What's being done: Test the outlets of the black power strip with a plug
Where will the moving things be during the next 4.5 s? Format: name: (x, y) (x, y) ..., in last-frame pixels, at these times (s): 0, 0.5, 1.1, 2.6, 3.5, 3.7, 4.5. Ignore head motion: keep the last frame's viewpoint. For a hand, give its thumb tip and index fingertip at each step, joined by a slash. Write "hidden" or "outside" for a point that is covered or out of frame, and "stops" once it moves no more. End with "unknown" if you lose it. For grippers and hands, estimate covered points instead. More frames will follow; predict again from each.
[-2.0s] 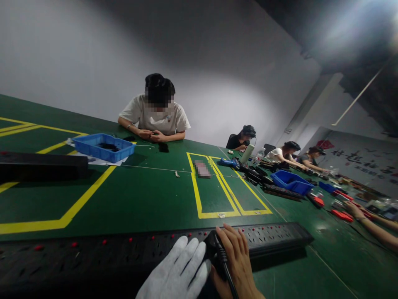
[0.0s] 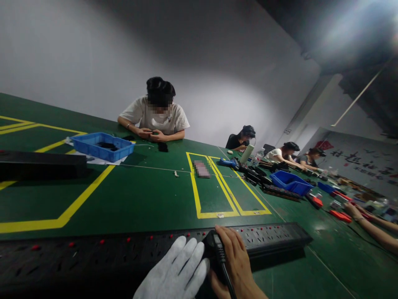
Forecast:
right hand: (216, 265)/(216, 227) (216, 263)/(215, 228) (216, 258)/(214, 228) stops

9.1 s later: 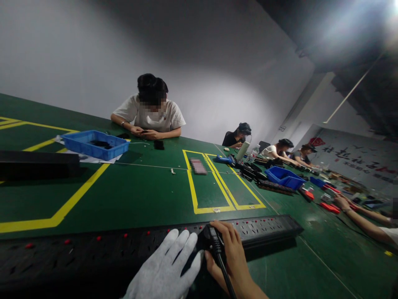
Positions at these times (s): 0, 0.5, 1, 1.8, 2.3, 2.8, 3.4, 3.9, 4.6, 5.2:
left hand: (196, 273)/(200, 253) (196, 276)/(199, 255) (195, 274)/(198, 255) (196, 276)/(199, 257) (196, 276)/(197, 256) (196, 277)/(199, 256) (197, 275)/(197, 257) (198, 278)/(201, 259) (194, 272)/(203, 246) (187, 273)/(202, 245)
right hand: (213, 249)/(211, 224) (208, 247)/(211, 224) (207, 244)/(211, 224) (207, 243)/(211, 223) (207, 243)/(211, 223) (208, 246)/(211, 224) (211, 247)/(212, 224) (211, 248)/(211, 224) (211, 244)/(212, 222) (212, 235)/(210, 223)

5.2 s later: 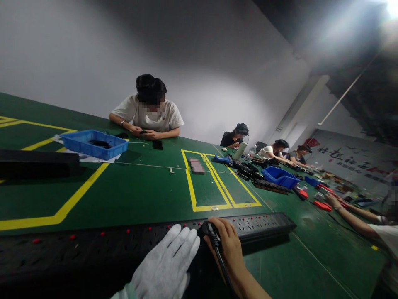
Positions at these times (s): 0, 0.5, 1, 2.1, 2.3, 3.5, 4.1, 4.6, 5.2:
black plug with cord: (208, 230) (237, 209) (196, 226) (194, 232) stops
left hand: (187, 266)/(201, 241) (180, 257)/(186, 230) (126, 261)/(147, 235) (129, 262)/(148, 233) (129, 262)/(148, 233) (178, 265)/(187, 243) (179, 265)/(187, 243) (182, 281)/(186, 246) outside/(186, 245)
right hand: (210, 231)/(209, 220) (236, 213)/(235, 202) (192, 231)/(192, 218) (194, 237)/(191, 223) (194, 238)/(191, 223) (196, 245)/(194, 218) (192, 246)/(194, 218) stops

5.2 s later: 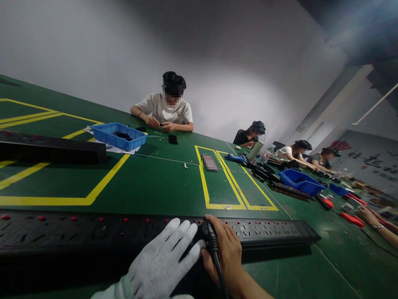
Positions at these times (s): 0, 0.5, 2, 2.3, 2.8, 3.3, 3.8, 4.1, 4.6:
left hand: outside/(202, 243) outside/(201, 244) (192, 254)/(199, 245) (188, 247)/(198, 240) (179, 244)/(196, 235) (178, 251)/(196, 238) (181, 251)/(197, 237) (183, 251)/(197, 237) (185, 249)/(198, 234)

